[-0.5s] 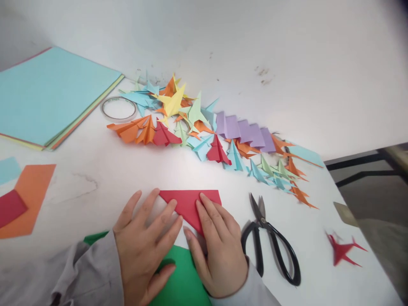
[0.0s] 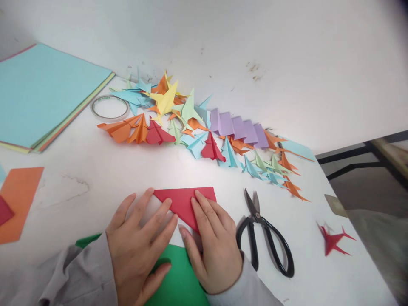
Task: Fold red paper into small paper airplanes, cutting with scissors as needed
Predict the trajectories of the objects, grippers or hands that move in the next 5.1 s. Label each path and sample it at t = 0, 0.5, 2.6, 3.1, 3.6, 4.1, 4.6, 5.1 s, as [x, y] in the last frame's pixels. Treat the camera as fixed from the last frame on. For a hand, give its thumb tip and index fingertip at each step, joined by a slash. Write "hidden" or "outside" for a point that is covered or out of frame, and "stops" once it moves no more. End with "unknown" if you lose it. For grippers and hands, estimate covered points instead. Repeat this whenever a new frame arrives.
folded red paper sheet: [186, 203] [185, 203] [187, 208] [186, 199] [184, 192] [186, 198] [184, 190] [184, 187]
left hand: [175, 259]/[178, 220] [174, 258]/[177, 213] [206, 301]/[202, 228] [180, 251]/[188, 210] [172, 208]/[167, 178] unknown
right hand: [186, 227]/[190, 199] [183, 228]/[190, 198] [202, 199]/[188, 193] [194, 206]/[187, 191] [169, 233]/[172, 200] [165, 232]/[171, 203] [158, 237]/[171, 197] [153, 239]/[170, 197]

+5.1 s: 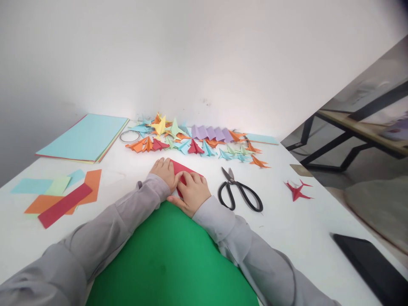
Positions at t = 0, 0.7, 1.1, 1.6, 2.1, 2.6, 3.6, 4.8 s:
folded red paper sheet: [182, 171] [181, 172] [173, 169] [174, 168] [183, 177] [183, 174] [185, 172] [181, 177]
left hand: [180, 172]/[171, 161] [176, 164]/[173, 166] [163, 154]/[168, 159] [168, 160]/[168, 161] [169, 160]/[166, 160] [171, 164]/[169, 162] [192, 177]/[174, 164] [178, 182]/[170, 169]
right hand: [166, 198]/[174, 179] [168, 196]/[174, 175] [160, 172]/[170, 164] [161, 182]/[173, 176] [167, 208]/[180, 200] [172, 197]/[176, 183] [169, 205]/[170, 183] [193, 190]/[185, 182]

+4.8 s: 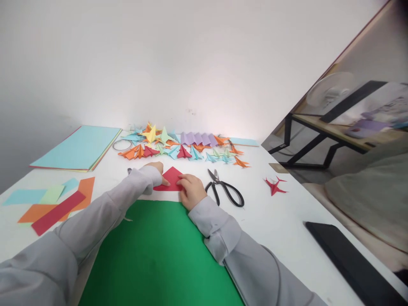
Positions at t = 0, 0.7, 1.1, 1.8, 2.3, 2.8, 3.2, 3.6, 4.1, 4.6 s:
folded red paper sheet: [171, 180] [174, 185] [176, 176] [174, 177] [174, 183] [172, 182] [172, 182] [175, 181] [173, 203] [164, 165]
left hand: [169, 185]/[161, 174] [169, 190]/[166, 175] [172, 176]/[169, 171] [172, 174]/[175, 170] [170, 175]/[173, 171] [166, 173]/[169, 170] [167, 174]/[168, 172] [165, 179]/[173, 170] [172, 180]/[180, 183] [162, 160]/[156, 156]
right hand: [182, 191]/[175, 185] [171, 192]/[182, 173] [185, 175]/[199, 161] [177, 176]/[178, 181] [184, 178]/[183, 178] [190, 176]/[186, 174] [188, 176]/[184, 173] [189, 176]/[188, 174] [180, 187]/[178, 181] [181, 181]/[191, 159]

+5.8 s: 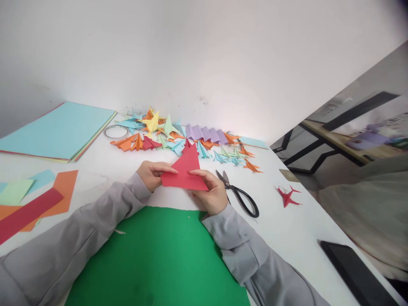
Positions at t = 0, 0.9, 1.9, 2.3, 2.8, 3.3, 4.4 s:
folded red paper sheet: [186, 172] [189, 169] [192, 175] [192, 176] [200, 178] [200, 180] [201, 182]
left hand: [178, 182]/[178, 174] [182, 177]/[176, 174] [186, 184]/[179, 180] [183, 176]/[180, 180] [185, 189]/[180, 179] [185, 186]/[182, 181] [185, 189]/[183, 185]
right hand: [188, 187]/[189, 174] [191, 177]/[194, 180] [183, 185]/[187, 179] [183, 185]/[187, 181] [187, 184]/[190, 180] [186, 184]/[191, 179] [186, 185]/[190, 183]

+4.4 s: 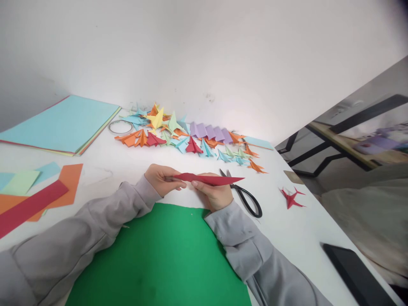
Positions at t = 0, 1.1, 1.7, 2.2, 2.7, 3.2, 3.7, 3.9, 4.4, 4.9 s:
folded red paper sheet: [205, 179] [205, 183] [206, 182] [207, 181] [207, 180] [208, 180] [207, 183] [208, 179] [198, 178] [194, 174]
left hand: [189, 186]/[187, 182] [187, 188]/[193, 185] [185, 185]/[188, 187] [184, 183]/[187, 186] [181, 180]/[189, 184] [186, 184]/[185, 184] [182, 182]/[186, 183] [185, 179]/[184, 186] [186, 184]/[185, 183] [189, 192]/[188, 180]
right hand: [190, 182]/[194, 180] [188, 187]/[191, 182] [190, 185]/[190, 182] [190, 183]/[192, 180] [192, 181]/[193, 178] [192, 181]/[194, 178] [191, 184]/[195, 180] [191, 181]/[194, 178] [185, 190]/[185, 181] [186, 185]/[187, 183]

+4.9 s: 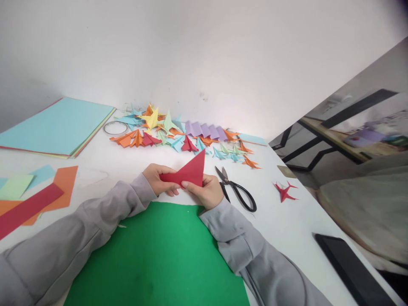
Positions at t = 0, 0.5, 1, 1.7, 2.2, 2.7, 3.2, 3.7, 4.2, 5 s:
folded red paper sheet: [189, 173] [186, 171] [186, 174] [184, 179] [183, 175] [182, 171] [180, 174] [180, 173] [179, 169] [179, 174]
left hand: [185, 190]/[184, 179] [184, 184]/[184, 163] [183, 186]/[188, 173] [187, 189]/[187, 168] [186, 185]/[182, 183] [183, 181]/[182, 180] [183, 181]/[185, 178] [183, 183]/[185, 178] [185, 188]/[183, 181] [182, 170]/[182, 178]
right hand: [182, 183]/[182, 182] [181, 183]/[183, 184] [184, 180]/[183, 185] [188, 175]/[184, 186] [182, 183]/[182, 185] [181, 183]/[184, 181] [185, 181]/[184, 181] [185, 182]/[185, 184] [187, 180]/[184, 188] [182, 182]/[182, 184]

